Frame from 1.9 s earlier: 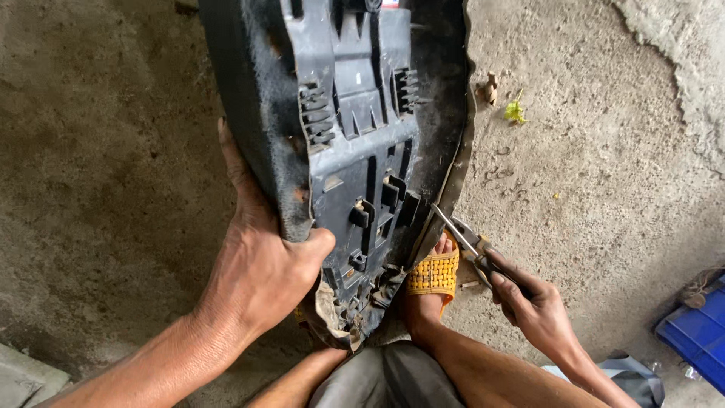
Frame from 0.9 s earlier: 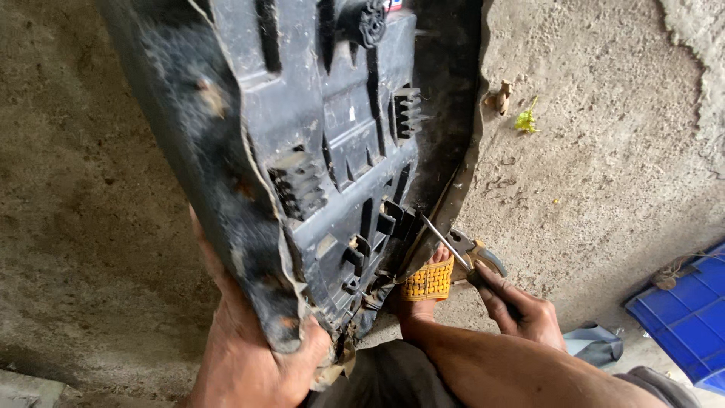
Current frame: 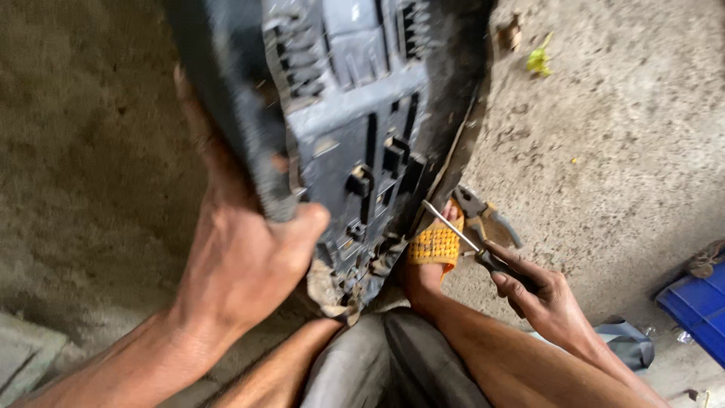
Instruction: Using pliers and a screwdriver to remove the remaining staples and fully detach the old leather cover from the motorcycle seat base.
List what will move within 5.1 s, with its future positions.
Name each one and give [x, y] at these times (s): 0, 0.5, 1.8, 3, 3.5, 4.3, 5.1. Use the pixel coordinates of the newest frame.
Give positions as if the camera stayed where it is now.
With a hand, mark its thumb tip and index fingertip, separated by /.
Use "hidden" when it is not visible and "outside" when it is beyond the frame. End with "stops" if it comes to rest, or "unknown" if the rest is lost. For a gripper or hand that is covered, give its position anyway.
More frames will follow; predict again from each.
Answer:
black plastic motorcycle seat base: [357, 130] [371, 150] [334, 143] [411, 162] [406, 136] [389, 124] [404, 112]
old black leather seat cover: [232, 91] [281, 126] [169, 104] [300, 89] [260, 32] [251, 26] outside
screwdriver with black and yellow handle: [481, 255] [468, 267] [510, 273] [583, 210] stops
pliers with yellow and gray handles: [481, 215] [481, 215] [481, 215] [467, 223] [467, 212] [533, 195] [491, 164]
left hand: [312, 206]/[190, 84] [333, 199]/[205, 90] [225, 171]/[196, 200] [390, 228]/[239, 70] [369, 214]/[225, 69] [352, 207]/[212, 75] [359, 202]/[220, 68]
right hand: [498, 283]/[489, 250] [483, 294]/[472, 262] [520, 299]/[508, 268] [474, 266]/[452, 273] [469, 247]/[463, 263] [524, 236]/[495, 241] [493, 202]/[484, 222]

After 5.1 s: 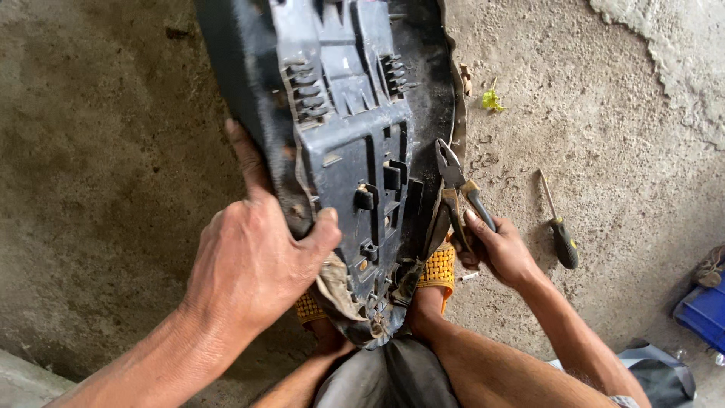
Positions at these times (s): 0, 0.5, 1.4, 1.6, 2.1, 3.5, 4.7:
black plastic motorcycle seat base: [357, 147] [332, 145] [331, 161] [333, 172] [403, 169] [325, 166] [319, 141]
old black leather seat cover: [249, 85] [210, 86] [192, 138] [209, 146] [338, 164] [230, 221] [215, 200]
pliers with yellow and gray handles: [459, 190] [462, 191] [503, 214] [503, 227] [460, 282] [529, 214] [453, 204]
left hand: [329, 216]/[225, 129] [284, 216]/[197, 137] [245, 211]/[225, 241] [263, 218]/[241, 250] [380, 246]/[286, 143] [236, 171]/[198, 183] [174, 70]/[144, 73]
right hand: [466, 223]/[463, 243] [470, 229]/[468, 232] [502, 250]/[482, 256] [503, 266]/[480, 270] [489, 316]/[482, 333] [524, 245]/[514, 262] [441, 236]/[431, 222]

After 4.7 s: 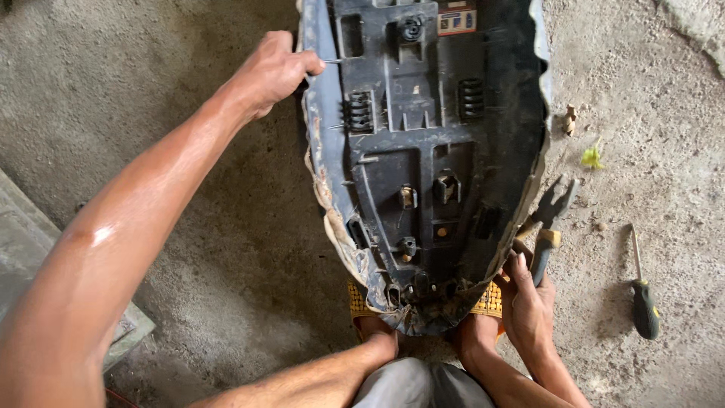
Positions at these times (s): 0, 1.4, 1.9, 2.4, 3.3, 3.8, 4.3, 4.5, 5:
black plastic motorcycle seat base: [421, 147] [371, 105] [428, 79] [396, 59] [357, 36] [360, 32] [374, 42] [377, 39] [381, 42]
old black leather seat cover: [319, 181] [287, 140] [521, 17] [330, 152] [303, 135] [306, 130] [319, 144] [321, 144] [323, 151]
pliers with yellow and gray handles: [542, 232] [553, 308] [563, 276] [562, 227] [566, 231] [625, 255] [643, 236] [632, 240] [626, 232]
left hand: [321, 67]/[296, 66] [526, 220]/[548, 219] [585, 134]/[578, 140] [591, 171]/[615, 115] [569, 144]/[583, 97] [576, 134]/[588, 94] [580, 131]/[589, 86] [578, 142]/[600, 94] [621, 170]/[609, 152]
right hand: [519, 263]/[509, 247] [553, 358]/[529, 336] [552, 320]/[521, 291] [544, 256]/[521, 245] [557, 257]/[544, 278] [632, 304]/[632, 329] [681, 282]/[648, 305] [662, 283]/[648, 303] [661, 292]/[632, 265]

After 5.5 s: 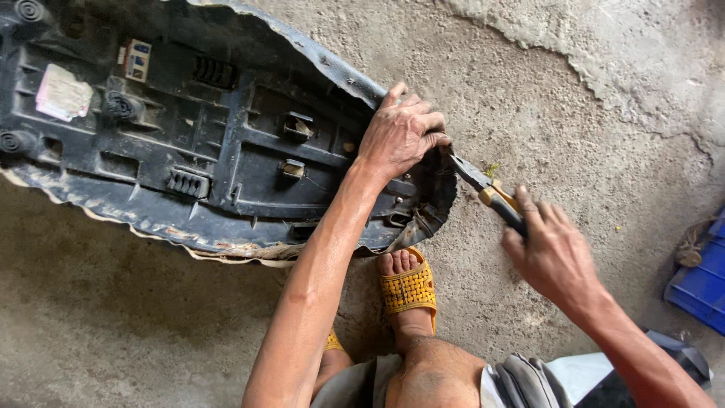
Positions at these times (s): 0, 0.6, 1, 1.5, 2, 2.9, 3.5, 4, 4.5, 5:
black plastic motorcycle seat base: [193, 125] [193, 123] [194, 129] [192, 136] [197, 130] [201, 142] [208, 145] [208, 143] [213, 150] [215, 144]
old black leather seat cover: [181, 247] [177, 246] [178, 250] [176, 254] [182, 252] [197, 255] [202, 255] [198, 253] [208, 255] [221, 257]
pliers with yellow and gray handles: [489, 190] [463, 205] [468, 210] [493, 199] [504, 214] [491, 283] stops
left hand: [454, 146]/[439, 137] [449, 143]/[441, 134] [441, 162]/[452, 122] [430, 118]/[401, 117] [429, 151]/[427, 139] [415, 254]/[407, 253] [421, 259]/[417, 260] [426, 274]/[425, 276] [400, 263]/[406, 274] [393, 268]/[397, 265]
right hand: [506, 237]/[521, 193] [474, 228]/[458, 241] [478, 233]/[461, 241] [502, 224]/[498, 230] [518, 261]/[511, 230] [436, 252]/[423, 231] [447, 255]/[445, 244] [443, 258]/[447, 260] [440, 257]/[446, 267] [432, 263]/[427, 253]

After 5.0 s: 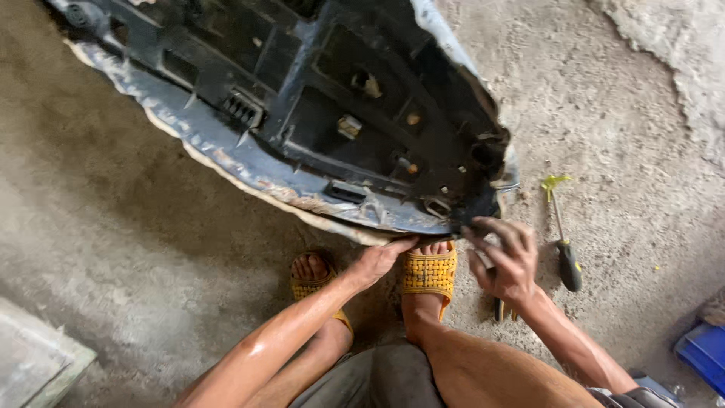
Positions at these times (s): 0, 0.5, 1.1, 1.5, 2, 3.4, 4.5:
black plastic motorcycle seat base: [272, 68] [264, 53] [266, 53] [272, 50] [270, 44] [357, 64] [433, 134]
old black leather seat cover: [249, 190] [260, 179] [265, 180] [248, 174] [236, 162] outside [559, 2]
left hand: [417, 248]/[420, 246] [448, 215]/[450, 210] [479, 215]/[482, 197] [482, 209]/[478, 210] [475, 244]/[461, 240] [560, 99]/[528, 98] [514, 163]/[556, 122]
right hand: [471, 250]/[467, 239] [497, 167]/[545, 138] [514, 190]/[507, 175] [509, 190]/[513, 179] [510, 177]/[526, 141] [542, 142]/[526, 138] [556, 167]/[533, 171]

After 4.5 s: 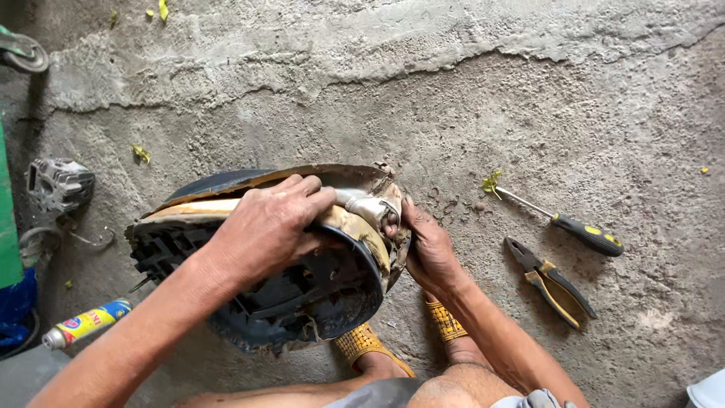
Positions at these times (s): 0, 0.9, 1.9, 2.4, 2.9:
black plastic motorcycle seat base: [261, 272] [214, 296] [352, 175] [345, 168] [335, 160]
old black leather seat cover: [283, 173] [245, 163] [282, 298] [218, 282] [213, 307]
left hand: [327, 247]/[319, 220] [287, 234]/[286, 193] [236, 298]/[242, 294] [228, 337]/[199, 330] [172, 374]/[156, 373]
right hand: [408, 205]/[393, 219] [327, 255]/[321, 182] [500, 141]/[490, 147] unknown

